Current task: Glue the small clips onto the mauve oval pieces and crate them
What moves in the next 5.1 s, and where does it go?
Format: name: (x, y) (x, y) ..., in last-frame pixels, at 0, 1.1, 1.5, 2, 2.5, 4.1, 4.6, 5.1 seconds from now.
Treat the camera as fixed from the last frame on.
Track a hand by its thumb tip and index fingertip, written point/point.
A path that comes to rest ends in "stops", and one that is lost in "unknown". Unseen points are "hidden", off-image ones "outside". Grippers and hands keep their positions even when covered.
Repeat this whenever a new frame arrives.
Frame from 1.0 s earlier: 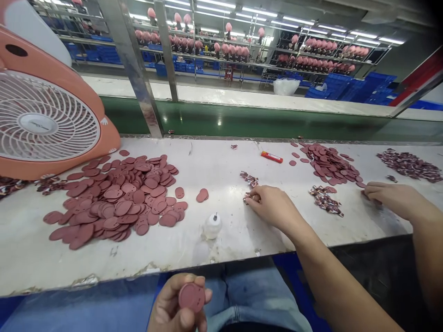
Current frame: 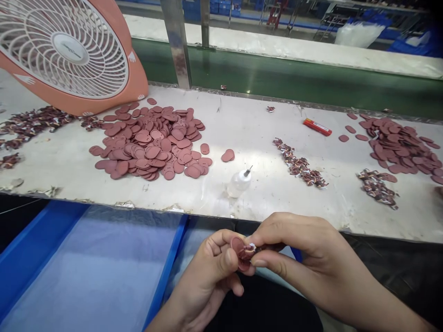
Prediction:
mauve oval piece: (239, 253) (236, 252) (233, 247) (204, 229) (180, 214) (136, 240) hidden hidden
small brown and white clip: (249, 250) (245, 263) (239, 259) (208, 236) (183, 219) (142, 232) hidden hidden
small brown and white clip: (223, 88) (223, 88) (223, 88) (267, 77) (280, 105) hidden hidden hidden
right hand: (253, 257)/(253, 262) (252, 266)/(245, 272) (244, 258)/(237, 263) (270, 83)/(272, 87) (282, 91)/(284, 97) unknown

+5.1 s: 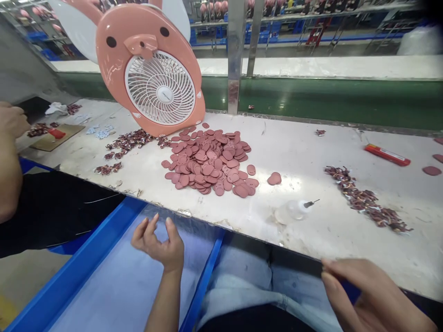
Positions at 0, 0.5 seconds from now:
clear glue bottle with needle tip: (293, 211) (304, 213)
left hand: (176, 214)/(165, 209) (233, 231)/(244, 227)
right hand: (320, 264)/(322, 250) (290, 219)/(289, 209)

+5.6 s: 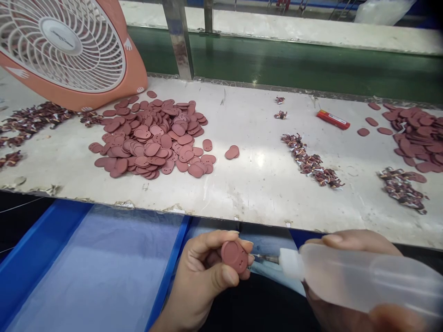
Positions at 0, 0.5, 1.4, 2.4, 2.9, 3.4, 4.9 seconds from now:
clear glue bottle with needle tip: (360, 279) (250, 183) stops
mauve oval piece: (235, 256) (215, 248) (226, 254) hidden hidden (251, 243) (245, 264)
small brown and white clip: hidden hidden hidden hidden (343, 182) (352, 215) (257, 268)
left hand: (236, 273)/(232, 241) (219, 257)/(213, 229) (234, 274)/(214, 244) unknown
right hand: (435, 306)/(326, 233) (236, 189)/(247, 171) (283, 290)/(279, 286) (266, 241)/(246, 260) (334, 186)/(336, 180) (360, 207)/(336, 212) (269, 274)/(264, 283)

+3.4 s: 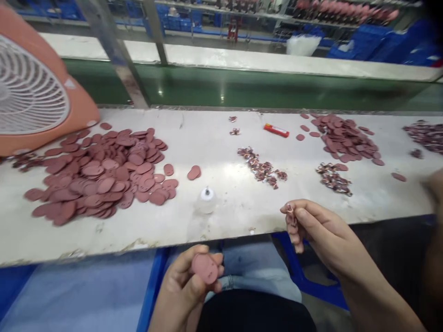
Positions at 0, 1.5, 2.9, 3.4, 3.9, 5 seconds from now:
mauve oval piece: (205, 268) (201, 293) (185, 323) (186, 299) (180, 284) hidden
small brown and white clip: (291, 216) (207, 295) outside (190, 303) (190, 293) hidden
left hand: (206, 269)/(202, 251) (197, 297)/(210, 287) outside/(192, 303) (175, 302)/(197, 282) (159, 295)/(196, 261) (120, 253)/(119, 256)
right hand: (294, 208)/(282, 215) (219, 297)/(212, 310) unknown

